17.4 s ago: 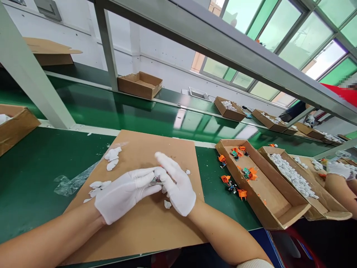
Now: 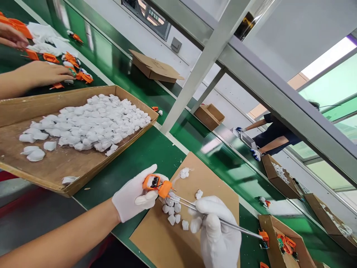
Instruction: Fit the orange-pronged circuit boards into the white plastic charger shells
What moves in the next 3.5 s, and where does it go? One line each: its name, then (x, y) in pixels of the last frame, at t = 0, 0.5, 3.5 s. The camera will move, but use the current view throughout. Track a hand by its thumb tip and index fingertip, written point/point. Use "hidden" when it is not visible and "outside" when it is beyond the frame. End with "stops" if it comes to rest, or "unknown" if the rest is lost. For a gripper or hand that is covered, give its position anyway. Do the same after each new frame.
metal tweezers: (215, 217) (204, 218) (179, 184)
orange-pronged circuit board assembly: (157, 185) (156, 188) (147, 160)
left hand: (158, 168)/(162, 183) (155, 172)/(164, 180) (139, 151)/(149, 142)
right hand: (196, 209)/(196, 194) (189, 208)/(189, 194) (171, 175)/(157, 177)

